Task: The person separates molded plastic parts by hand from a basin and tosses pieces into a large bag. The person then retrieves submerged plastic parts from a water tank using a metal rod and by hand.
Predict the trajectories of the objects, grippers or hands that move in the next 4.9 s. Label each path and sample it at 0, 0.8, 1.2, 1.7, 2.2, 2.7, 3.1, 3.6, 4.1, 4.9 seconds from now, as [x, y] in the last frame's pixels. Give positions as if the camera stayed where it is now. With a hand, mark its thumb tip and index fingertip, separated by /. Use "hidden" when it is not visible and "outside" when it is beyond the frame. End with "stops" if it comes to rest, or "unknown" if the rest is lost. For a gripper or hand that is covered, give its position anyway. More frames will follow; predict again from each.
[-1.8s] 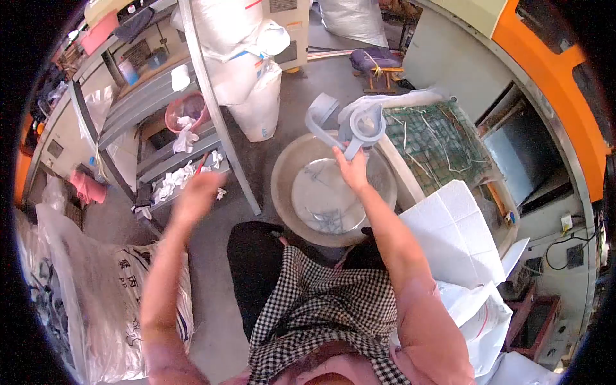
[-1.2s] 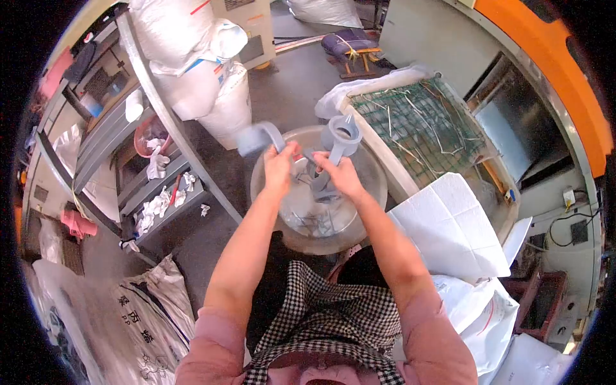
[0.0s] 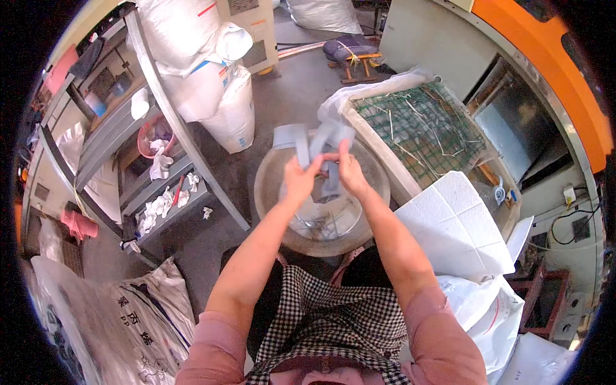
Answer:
gray plastic ring with handle: [292, 139] [266, 163] [292, 162] [253, 159] [246, 156] [243, 142] [254, 135] [82, 236] hidden hidden
gray plastic ring with handle: [332, 137] [287, 156] [304, 167] [281, 154] [284, 143] [287, 128] [291, 138] [102, 233] hidden hidden
gray plastic ring with handle: [329, 183] [348, 179] [343, 151] [334, 171] [331, 177] [323, 174] [320, 178] [335, 194] [304, 159] hidden
left hand: [321, 156]/[314, 151] [291, 159]/[290, 167] [315, 157]/[319, 167] [298, 147]/[297, 145] [283, 143]/[283, 146] [276, 137]/[281, 144] [314, 153]/[315, 153] [121, 231]/[121, 235] [70, 269]/[65, 269] unknown
right hand: [336, 145]/[323, 159] [346, 156]/[343, 153] [340, 160]/[340, 152] [332, 154]/[333, 143] [336, 165]/[330, 155] [341, 178]/[333, 148] [319, 183]/[319, 147] [333, 157]/[343, 153] [347, 147]/[346, 146] [305, 153]/[295, 155]

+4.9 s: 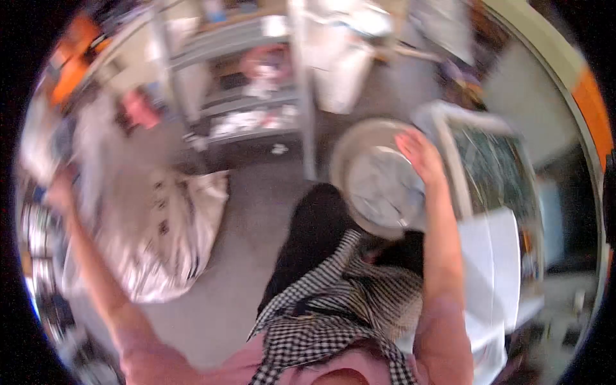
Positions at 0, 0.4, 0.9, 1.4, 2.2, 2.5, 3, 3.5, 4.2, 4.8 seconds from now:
gray plastic ring with handle: hidden [423, 175] [423, 169] [448, 160] [558, 301] [539, 309] [520, 280] [524, 257] hidden hidden
long metal rod: hidden hidden hidden hidden hidden [488, 265] [488, 265] [484, 266] [526, 307] [521, 312]
white foam board: [488, 267] [488, 267] [488, 267] [488, 267] [488, 267] [484, 279] [474, 281] stops
left hand: [68, 162]/[73, 161] [241, 129]/[241, 127] [390, 152]/[390, 146] [420, 139]/[406, 95] [496, 276]/[521, 255] [501, 280]/[519, 278] [504, 285]/[507, 283] stops
right hand: [416, 132]/[405, 131] [428, 186]/[429, 181] [423, 188]/[429, 176] [449, 179]/[443, 147] [541, 291]/[539, 285] [528, 305]/[522, 310] [495, 285]/[498, 278] [488, 309]/[491, 307] [523, 329]/[528, 323] [516, 328]/[521, 324]

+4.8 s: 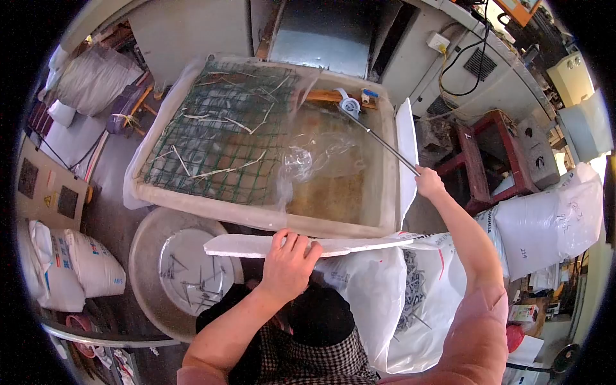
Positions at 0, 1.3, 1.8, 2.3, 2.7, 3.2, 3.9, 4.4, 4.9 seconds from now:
gray plastic ring with handle: [349, 106] [337, 118] [334, 126] [346, 153] [337, 182] [337, 195] [337, 195] [330, 195] [340, 174]
long metal rod: [399, 157] [426, 145] [420, 141] [448, 164] [465, 195] [406, 170] [316, 191] stops
white foam board: [310, 246] [312, 244] [312, 242] [315, 243] [311, 245] [314, 244] [312, 263] [310, 283] [319, 277]
left hand: [311, 256]/[313, 248] [312, 257]/[314, 248] [312, 255]/[314, 246] [312, 255]/[315, 249] [310, 260]/[314, 253] [311, 259]/[314, 254] [320, 278]/[315, 257] [313, 238]/[297, 234] [305, 219]/[309, 211]
right hand: [418, 179]/[417, 166] [438, 151]/[432, 140] [431, 146]/[422, 137] [445, 169]/[433, 164] [490, 196]/[474, 184] [464, 189]/[461, 184] [359, 197]/[361, 196] [345, 204]/[338, 199] [367, 180]/[358, 169]

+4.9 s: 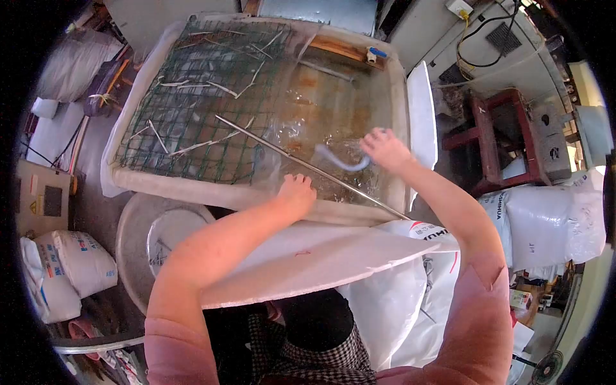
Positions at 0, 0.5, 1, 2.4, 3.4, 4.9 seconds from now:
gray plastic ring with handle: [351, 159] [344, 135] [341, 127] [336, 132] [351, 287] [290, 198]
long metal rod: [313, 168] [313, 168] [313, 168] [313, 168] [508, 247] [451, 205]
white foam board: [318, 262] [321, 260] [320, 261] [319, 261] [326, 285] [302, 276]
left hand: [302, 202]/[306, 192] [341, 171]/[344, 142] [330, 162]/[331, 139] [324, 128]/[324, 131] [325, 272]/[303, 240] [316, 268]/[298, 268]
right hand: [377, 155]/[367, 141] [349, 133]/[352, 140] [346, 120]/[347, 132] [342, 147]/[347, 157] [541, 259]/[538, 245] [466, 203]/[462, 194]

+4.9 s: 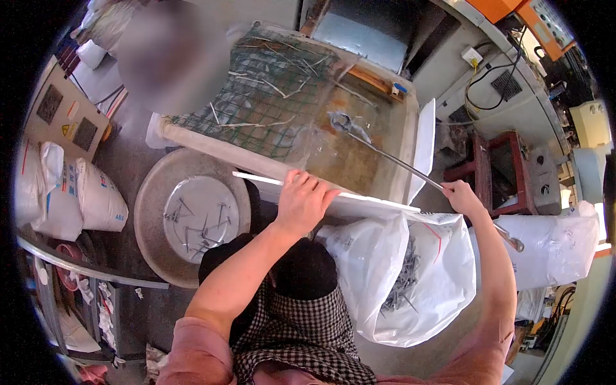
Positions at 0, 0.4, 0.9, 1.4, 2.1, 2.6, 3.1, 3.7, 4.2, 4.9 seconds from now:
gray plastic ring with handle: [342, 122] [316, 124] hidden hidden hidden hidden hidden hidden hidden hidden
long metal rod: [431, 182] [399, 157] [413, 154] [407, 171] [378, 150] [341, 137] [372, 143] [358, 133] [346, 115] [339, 109]
white foam board: [325, 197] [320, 190] [319, 190] [321, 192] [317, 190] [315, 188] [316, 188] [314, 186] stops
right hand: [445, 190]/[443, 186] [407, 163]/[405, 159] [455, 171]/[449, 163] [439, 183]/[435, 175] [409, 165]/[406, 158] [364, 149]/[361, 143] [403, 161]/[400, 155] [385, 151]/[383, 146] [366, 130]/[366, 125] [362, 124]/[361, 118]

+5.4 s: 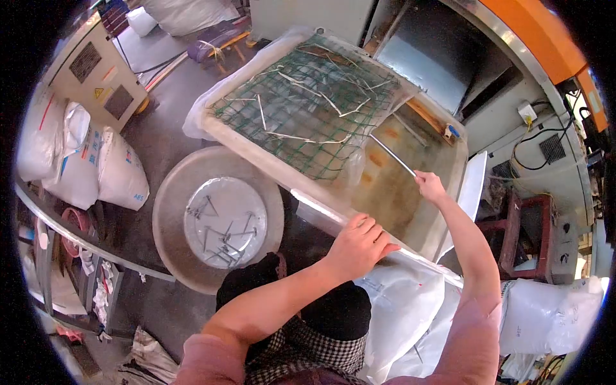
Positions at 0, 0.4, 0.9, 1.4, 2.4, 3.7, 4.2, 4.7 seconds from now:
gray plastic ring with handle: hidden hidden hidden hidden hidden hidden [431, 168] [452, 186]
long metal rod: [402, 164] [441, 199] [486, 243] [498, 253] [413, 202] [400, 189] [457, 214] [485, 214]
white foam board: [371, 239] [374, 239] [381, 252] [381, 261] [381, 242] [380, 243] [383, 244] [384, 248]
left hand: [395, 248]/[380, 242] [394, 249]/[382, 243] [394, 253]/[381, 249] [392, 262]/[380, 257] [397, 246]/[385, 242] stops
right hand: [417, 179]/[415, 173] [458, 210]/[455, 203] [500, 252]/[496, 244] [518, 271]/[516, 261] [417, 206]/[412, 200] [412, 201]/[409, 191] [445, 206]/[445, 203] [481, 211]/[480, 210]

